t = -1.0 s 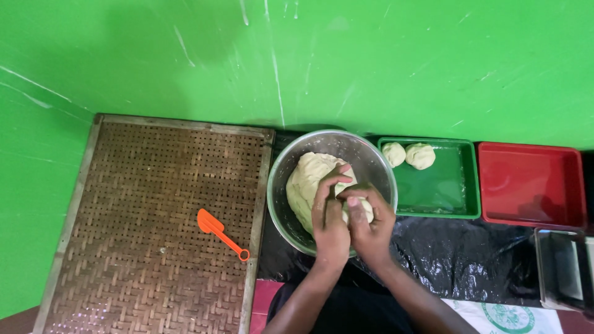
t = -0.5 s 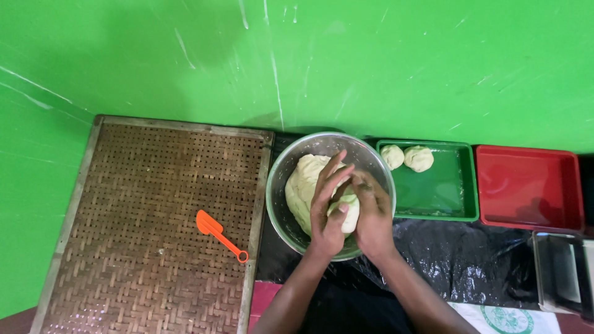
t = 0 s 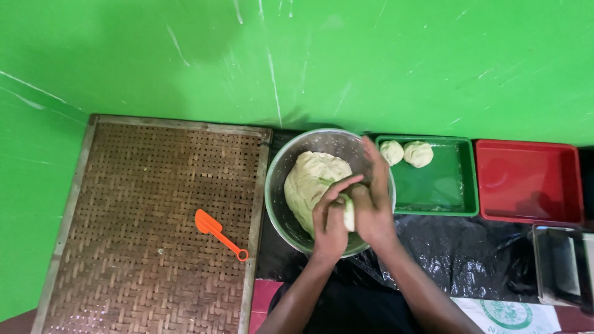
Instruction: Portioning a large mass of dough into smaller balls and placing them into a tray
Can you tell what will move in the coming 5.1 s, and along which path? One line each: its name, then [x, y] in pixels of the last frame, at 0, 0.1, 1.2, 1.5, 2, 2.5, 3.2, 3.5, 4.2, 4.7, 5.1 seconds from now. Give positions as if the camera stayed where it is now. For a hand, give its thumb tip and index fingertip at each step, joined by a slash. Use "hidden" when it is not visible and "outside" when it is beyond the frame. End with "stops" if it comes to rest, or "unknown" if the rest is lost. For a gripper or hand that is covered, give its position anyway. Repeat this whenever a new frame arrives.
pale dough ball: [347, 212] [351, 211] [339, 208] [336, 202] [350, 205] [358, 198] [341, 194] [342, 195] [355, 194] [360, 197] [352, 209]
left hand: [342, 204]/[359, 180] [346, 206]/[363, 179] [334, 185]/[341, 178] [320, 185]/[325, 180] [322, 176]/[330, 147] [336, 165]/[346, 148] [324, 169]/[327, 177] [324, 175]/[332, 187] [338, 181]/[344, 187] [344, 187]/[352, 188] [340, 183]/[345, 193]
right hand: [354, 188]/[363, 140] [355, 188]/[369, 139] [352, 200]/[338, 194] [385, 197]/[367, 164] [342, 198]/[335, 183] [348, 190]/[346, 184] [369, 178]/[367, 156] [364, 181]/[340, 171] [371, 174]/[361, 180] [378, 170]/[369, 170] [373, 172]/[357, 194]

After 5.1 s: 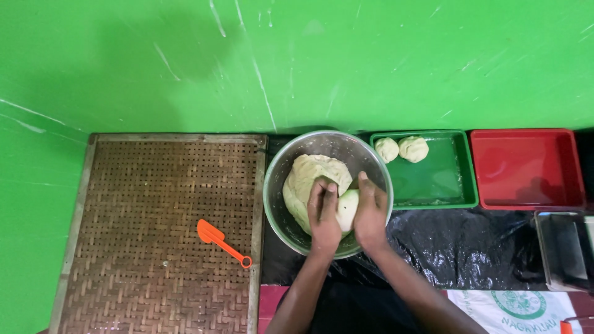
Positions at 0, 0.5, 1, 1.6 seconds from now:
pale dough ball: [347, 210] [349, 204] [329, 195] [335, 204]
left hand: [334, 184]/[340, 193] [338, 183]/[351, 188] [302, 172]/[323, 176] [326, 197]/[327, 168]
right hand: [365, 171]/[351, 194] [376, 167]/[364, 156] [373, 188]/[352, 163] [344, 199]/[332, 182]

